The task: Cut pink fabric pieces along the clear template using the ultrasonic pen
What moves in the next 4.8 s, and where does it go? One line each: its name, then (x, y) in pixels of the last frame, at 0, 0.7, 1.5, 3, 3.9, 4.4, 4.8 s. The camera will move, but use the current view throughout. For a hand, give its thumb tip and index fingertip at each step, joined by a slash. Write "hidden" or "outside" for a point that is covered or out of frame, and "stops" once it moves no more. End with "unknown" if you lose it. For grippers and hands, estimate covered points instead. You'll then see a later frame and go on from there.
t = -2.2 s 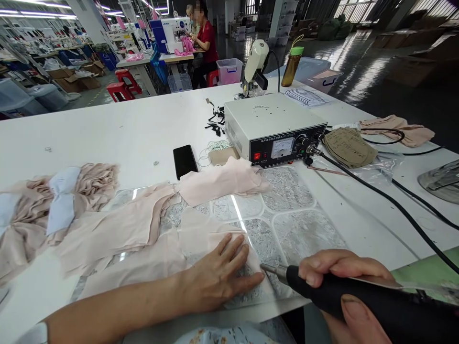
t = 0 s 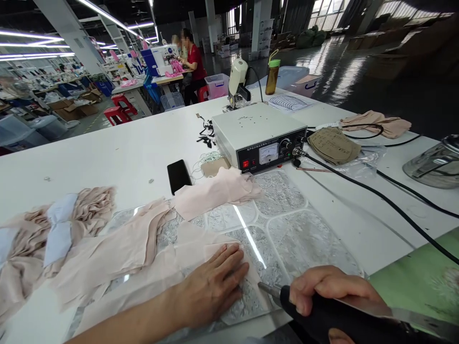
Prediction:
black ultrasonic cutting pen: (355, 321) (381, 339) (375, 336) (341, 295) (316, 276) (316, 273) (315, 268)
thin pink fabric piece: (178, 272) (185, 265) (182, 268) (173, 276) stops
left hand: (239, 291)/(251, 268) (237, 290)/(249, 263) (237, 291)/(247, 270) (239, 293)/(252, 279) stops
right hand: (331, 313)/(325, 298) (337, 317)/(320, 296) (334, 325)/(326, 305) (314, 283)/(310, 267) (293, 260)/(292, 251) (290, 257)/(291, 250) (284, 251)/(286, 245)

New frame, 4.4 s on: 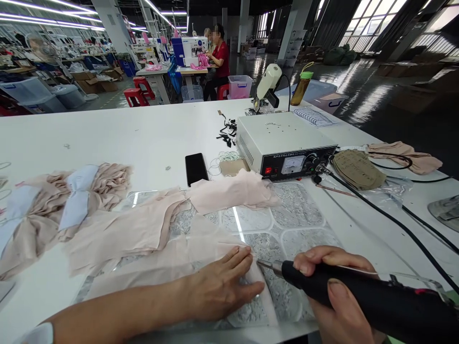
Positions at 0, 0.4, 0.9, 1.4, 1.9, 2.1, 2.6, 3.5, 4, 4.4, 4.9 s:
black ultrasonic cutting pen: (359, 295) (358, 289) (396, 328) outside outside outside outside outside outside outside outside
thin pink fabric piece: (185, 268) (186, 268) (183, 265) (201, 267) (208, 264) (211, 267) (214, 266) (212, 261) (207, 265) (208, 267) (213, 264)
left hand: (251, 297)/(262, 285) (251, 297)/(263, 284) (240, 286)/(260, 275) (250, 237)/(245, 243) (249, 263)/(245, 264) (266, 265)/(274, 267) (271, 264)/(272, 269) (269, 277)/(270, 278) (266, 277)/(269, 280) (266, 276)/(273, 282) (268, 276)/(275, 280)
right hand: (327, 272)/(328, 266) (319, 265)/(322, 259) (378, 312)/(369, 296) (419, 330)/(422, 318) outside/(430, 329) outside/(426, 329) outside/(432, 334) outside/(427, 338) outside/(424, 340) outside/(426, 341) outside/(425, 337)

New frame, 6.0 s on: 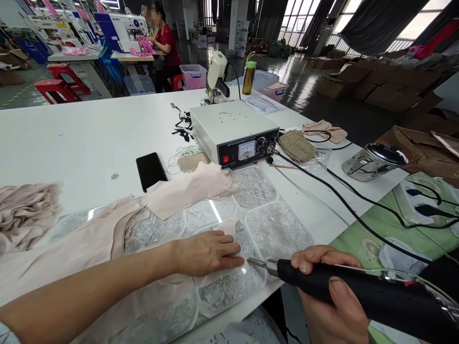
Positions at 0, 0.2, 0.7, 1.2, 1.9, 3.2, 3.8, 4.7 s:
black ultrasonic cutting pen: (355, 290) (354, 290) (360, 297) (370, 300) (368, 298) (349, 282) (342, 276) (334, 263)
left hand: (233, 262)/(242, 262) (234, 263)/(242, 262) (234, 263)/(242, 262) (234, 257)/(242, 255) (230, 255)/(241, 253) stops
right hand: (336, 278)/(331, 266) (339, 280)/(332, 265) (337, 284)/(330, 268) (338, 281)/(332, 269) (336, 281)/(328, 268) (318, 266)/(316, 258) (322, 262)/(319, 254) (299, 249)/(299, 243)

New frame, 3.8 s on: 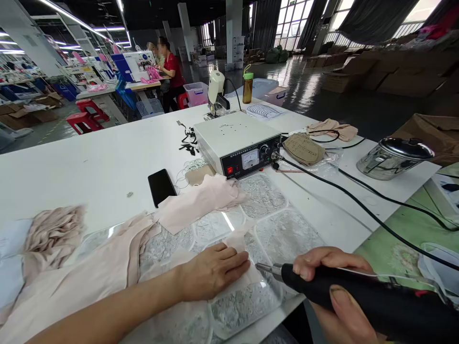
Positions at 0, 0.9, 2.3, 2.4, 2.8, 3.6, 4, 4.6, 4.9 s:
black ultrasonic cutting pen: (359, 295) (349, 279) (408, 326) (403, 321) (373, 291) (382, 297) (396, 337) (408, 317) (397, 294)
thin pink fabric piece: (190, 285) (190, 284) (197, 282) (197, 283) (195, 284) (195, 288) (195, 309) (204, 300) (205, 297)
left hand: (238, 273)/(251, 264) (238, 274)/(251, 263) (239, 278)/(250, 268) (239, 278)/(250, 268) (238, 279)/(250, 268) (238, 282)/(250, 271) (242, 304)/(254, 291) (242, 282)/(255, 268) (240, 281)/(254, 267)
right hand: (335, 279)/(331, 270) (310, 264)/(310, 256) (340, 295)/(334, 283) (347, 295)/(338, 283) (325, 269)/(321, 257) (327, 272)/(321, 263) (344, 312)/(333, 296) (352, 290)/(344, 273) (338, 269)/(329, 257)

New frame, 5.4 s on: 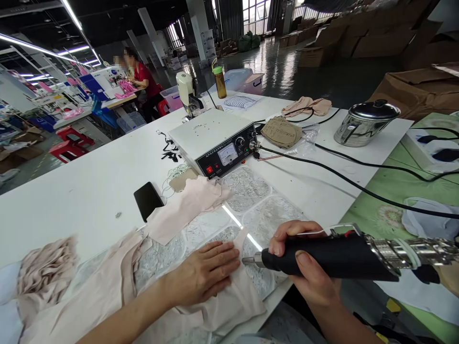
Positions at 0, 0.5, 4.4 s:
black ultrasonic cutting pen: (339, 258) (336, 259) (296, 283)
thin pink fabric piece: (197, 301) (197, 303) (191, 315)
left hand: (231, 281)/(244, 263) (231, 281)/(240, 266) (228, 286)/(240, 273)
right hand: (297, 248)/(292, 238) (297, 249)/(293, 238) (293, 281)/(285, 265)

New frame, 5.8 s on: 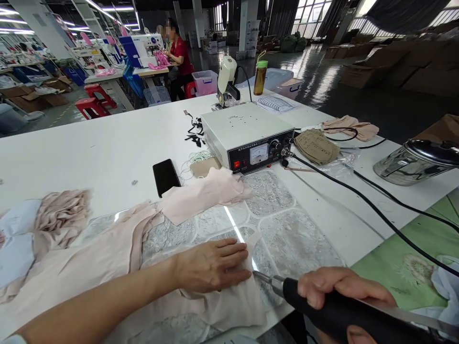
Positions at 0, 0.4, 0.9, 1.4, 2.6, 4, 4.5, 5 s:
black ultrasonic cutting pen: (360, 318) (355, 300) (363, 298) (359, 288) (348, 277) (337, 276) (337, 275) (341, 281)
right hand: (355, 311)/(343, 292) (336, 288)/(331, 273) (337, 283)/(332, 269) (340, 276)/(339, 261) (320, 261)/(321, 251) (321, 266)/(320, 253) (317, 265)/(316, 253) (326, 276)/(323, 262)

